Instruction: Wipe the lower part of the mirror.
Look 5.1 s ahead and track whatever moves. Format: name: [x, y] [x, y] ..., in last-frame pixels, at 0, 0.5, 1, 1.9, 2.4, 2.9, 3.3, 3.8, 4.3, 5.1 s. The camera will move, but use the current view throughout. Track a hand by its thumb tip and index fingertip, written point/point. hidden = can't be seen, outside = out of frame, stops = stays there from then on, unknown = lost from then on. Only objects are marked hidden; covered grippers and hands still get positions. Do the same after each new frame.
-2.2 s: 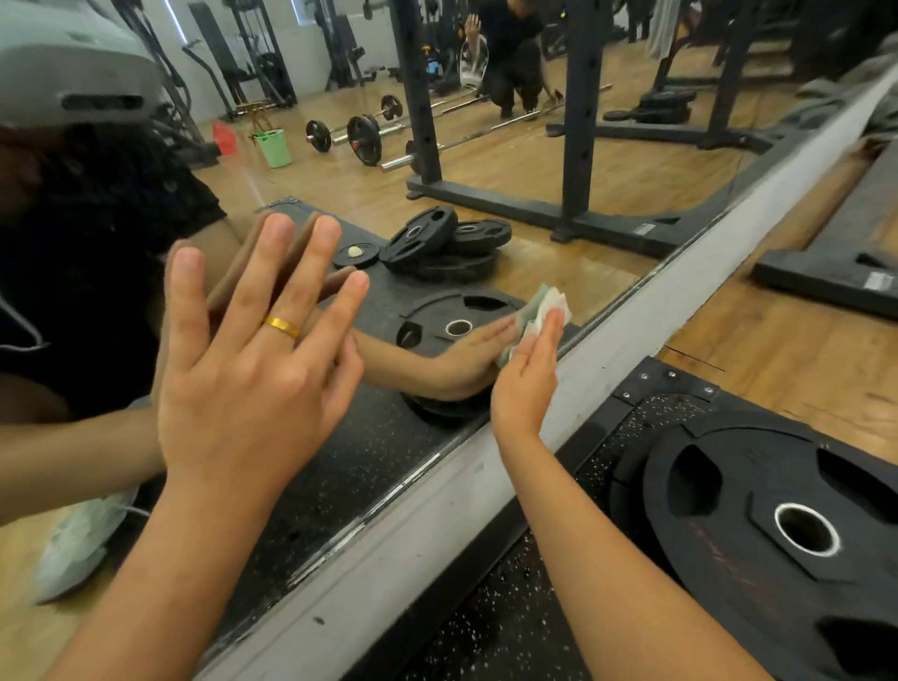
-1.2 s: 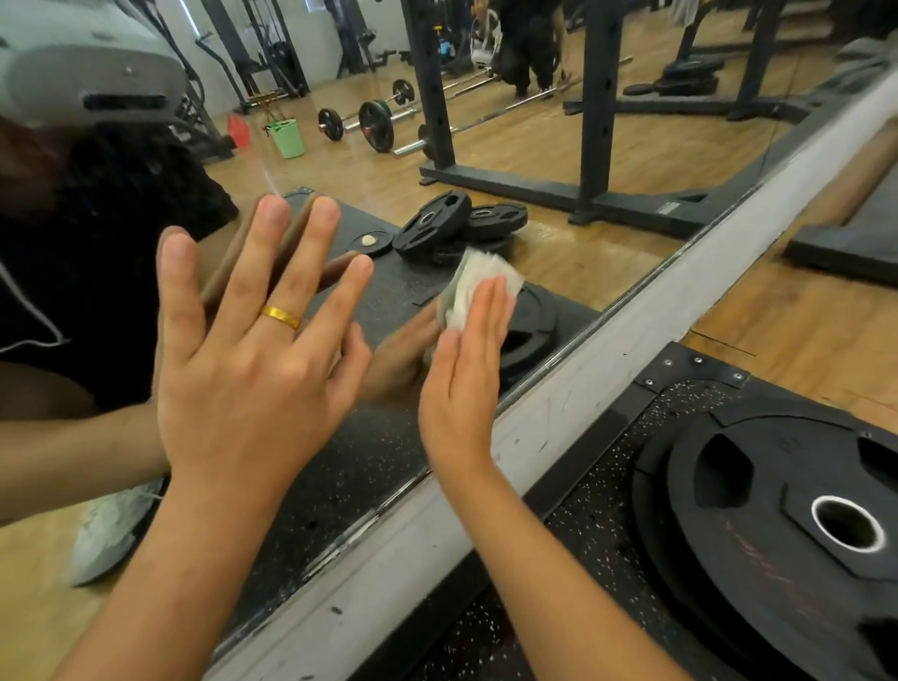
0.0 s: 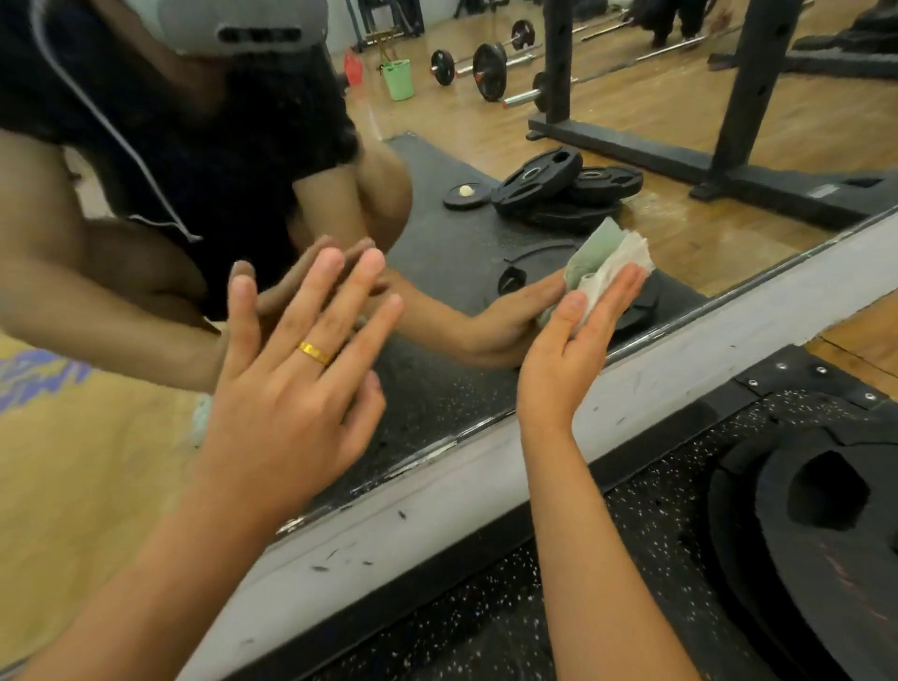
folded white paper wipe: [613, 274] [556, 238] [339, 119] [398, 337] [399, 315] [380, 367] [324, 297] [351, 363] [53, 78] [179, 383]
left hand: [358, 357]/[380, 290] [209, 383]/[181, 302] [200, 377]/[170, 292] [202, 384]/[175, 304] [202, 383]/[176, 303] [215, 381]/[181, 298] [216, 375]/[189, 299] [69, 444]/outside outside outside
right hand: [580, 295]/[633, 271] [521, 272]/[570, 242] [323, 210]/[345, 117] [383, 383]/[408, 328] [362, 360]/[412, 302] [358, 406]/[379, 348] [311, 347]/[323, 277] [326, 405]/[351, 347] [89, 201]/[49, 69] [224, 433]/[110, 375]

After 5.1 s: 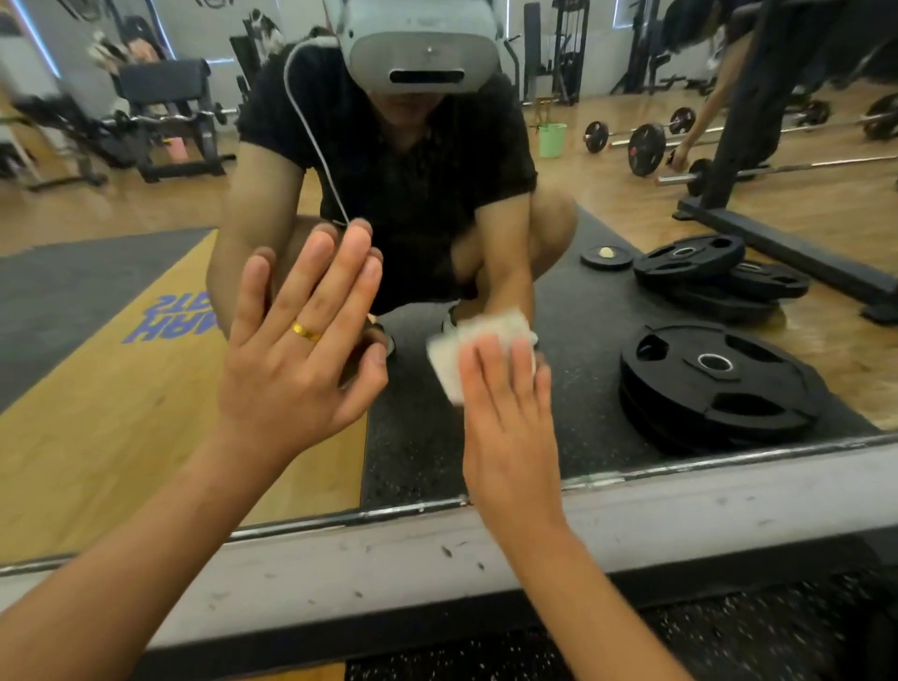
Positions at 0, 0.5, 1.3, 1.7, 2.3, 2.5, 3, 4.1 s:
folded white paper wipe: [481, 358] [475, 408] [431, 260] [476, 403] [446, 453] [449, 453] [463, 470] [317, 462]
left hand: [366, 326]/[356, 244] [366, 324]/[357, 244] [365, 327]/[356, 248] [345, 341]/[350, 268] [350, 455]/[373, 399] [415, 512]/[459, 470] [452, 516]/[463, 462] [335, 467]/[269, 467]
right hand: [474, 408]/[472, 338] [469, 455]/[473, 398] [425, 314]/[423, 245] [478, 440]/[490, 392] [436, 491]/[457, 448] [431, 499]/[455, 447] [474, 526]/[500, 472] [510, 515]/[537, 450]

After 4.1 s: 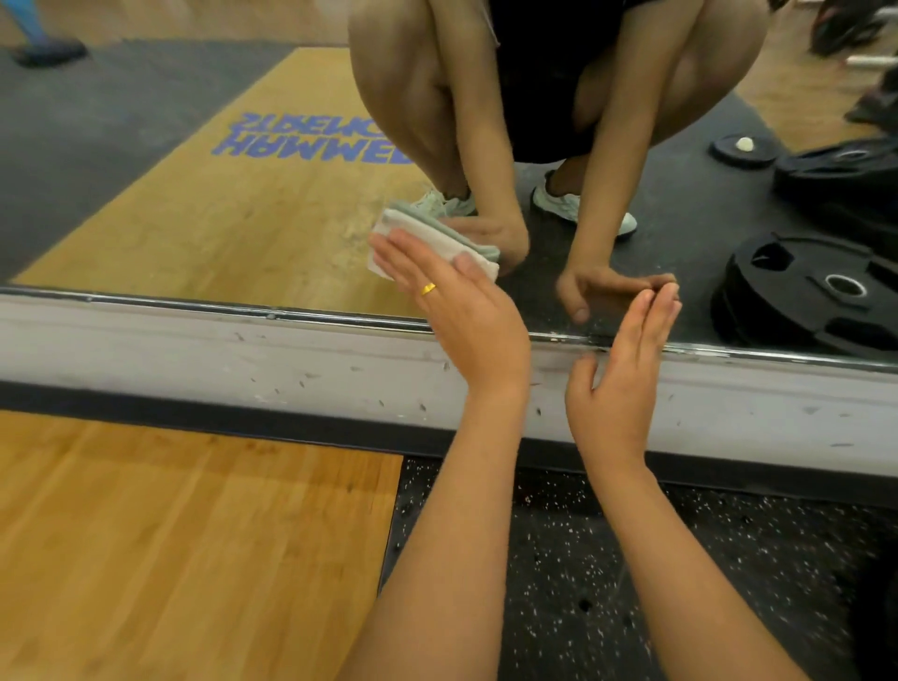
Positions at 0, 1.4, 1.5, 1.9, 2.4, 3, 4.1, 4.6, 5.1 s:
folded white paper wipe: [432, 250] [448, 239] [442, 222] [408, 231] [374, 224] [296, 251] [302, 277] [251, 243] [230, 255]
left hand: [449, 258]/[386, 243] [474, 251]/[422, 221] [469, 238]/[418, 201] [438, 256]/[407, 198] [406, 246]/[373, 187] [308, 255]/[253, 236] [310, 278]/[261, 262] [248, 246]/[200, 240] [220, 253]/[179, 254]
right hand: [601, 355]/[657, 293] [567, 268]/[642, 212] [562, 266]/[638, 211] [558, 264]/[631, 209] [560, 265]/[637, 206] [460, 315]/[414, 280] [457, 307]/[417, 272] [450, 306]/[411, 269] [448, 308]/[411, 270]

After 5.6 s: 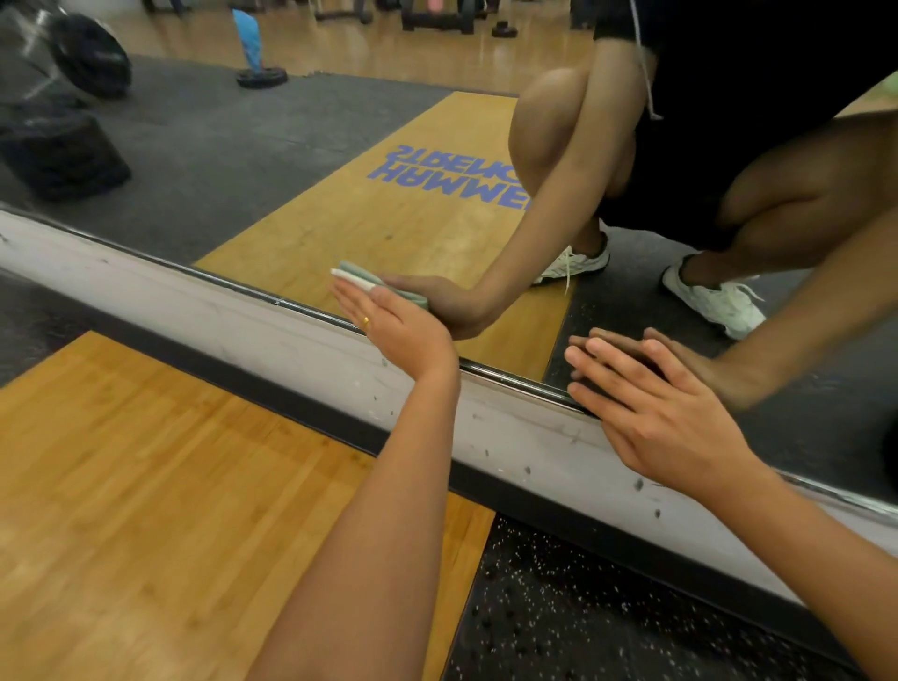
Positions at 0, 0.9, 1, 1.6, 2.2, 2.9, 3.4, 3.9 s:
folded white paper wipe: [376, 293] [396, 314] [400, 312] [380, 314] [316, 277] [238, 236] [255, 251] [279, 261]
left hand: [368, 293]/[335, 282] [382, 303]/[347, 295] [389, 305]/[352, 298] [369, 309]/[344, 295] [309, 274]/[272, 255] [218, 228]/[194, 229] [232, 245]/[209, 246] [255, 254]/[232, 256]
right hand: [605, 404]/[576, 363] [618, 431]/[588, 379] [607, 447]/[566, 394] [446, 340]/[411, 311] [430, 342]/[403, 287] [438, 346]/[406, 291] [445, 340]/[405, 288] [450, 349]/[413, 301]

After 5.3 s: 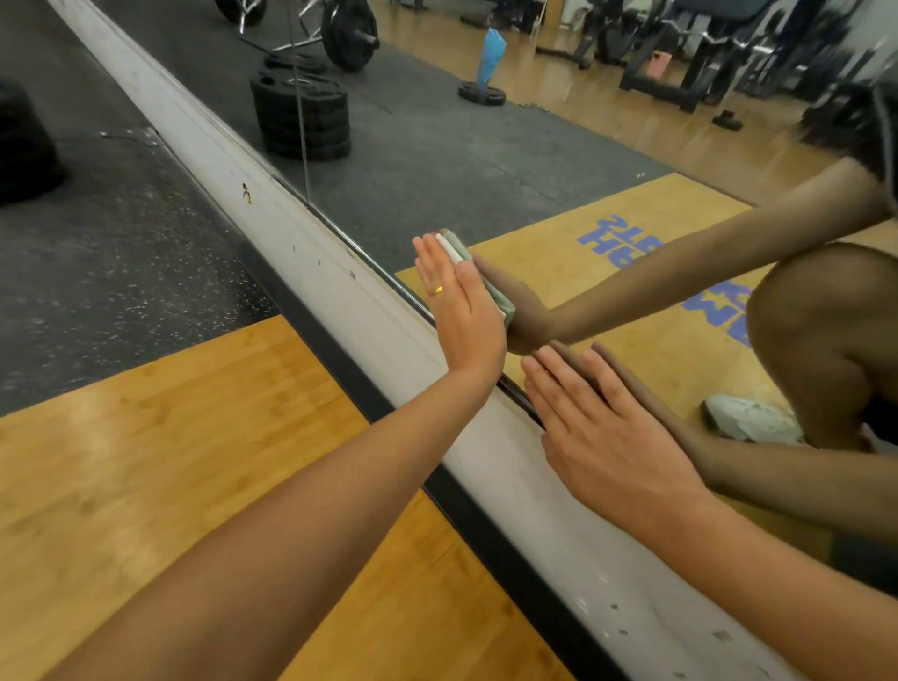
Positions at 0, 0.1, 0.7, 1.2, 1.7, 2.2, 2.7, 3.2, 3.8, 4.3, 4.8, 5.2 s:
folded white paper wipe: [470, 277] [482, 303] [416, 250] [398, 234] [361, 204] [349, 209] [442, 247] [483, 314] [475, 432] hidden hidden hidden
left hand: [458, 266]/[425, 242] [465, 286]/[432, 261] [399, 234]/[374, 221] [381, 215]/[357, 202] [344, 187]/[326, 175] [330, 180]/[322, 181] [428, 227]/[399, 209] [476, 292]/[457, 249] [493, 334]/[447, 261] unknown
right hand: [554, 427]/[546, 358] [562, 435]/[545, 367] [554, 426]/[537, 359] [553, 423]/[537, 361] [556, 425]/[539, 361] [558, 419]/[543, 356] [549, 420]/[535, 358] [549, 445]/[533, 395] [533, 443]/[496, 412] unknown

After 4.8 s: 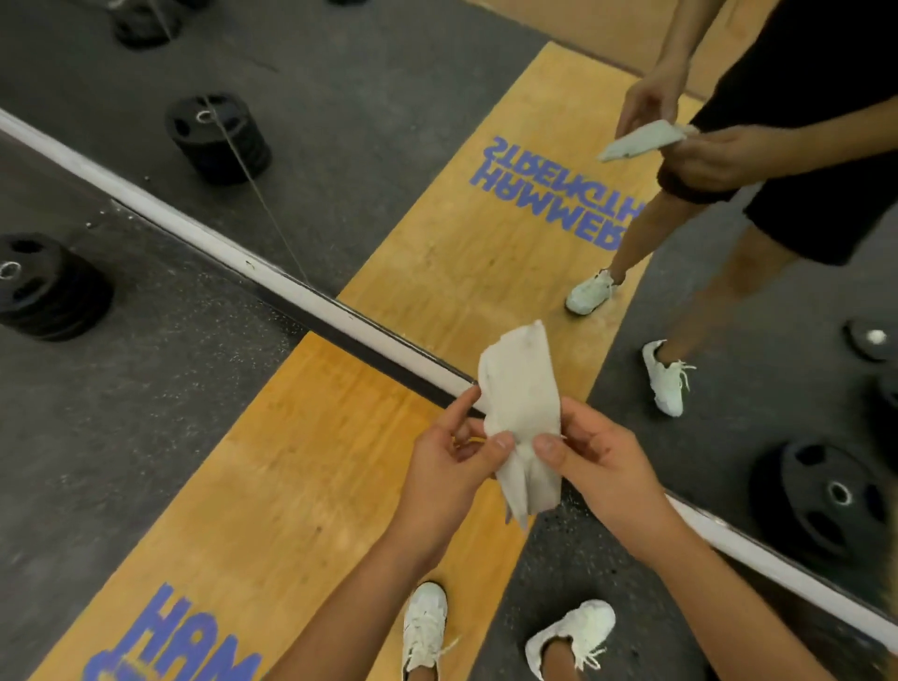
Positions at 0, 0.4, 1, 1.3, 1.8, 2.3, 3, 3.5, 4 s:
folded white paper wipe: [521, 421] [621, 444] outside hidden hidden hidden outside outside outside
left hand: [511, 435]/[480, 383] [586, 454]/[550, 335] outside unknown
right hand: [540, 440]/[526, 400] [660, 480]/[702, 397] outside unknown

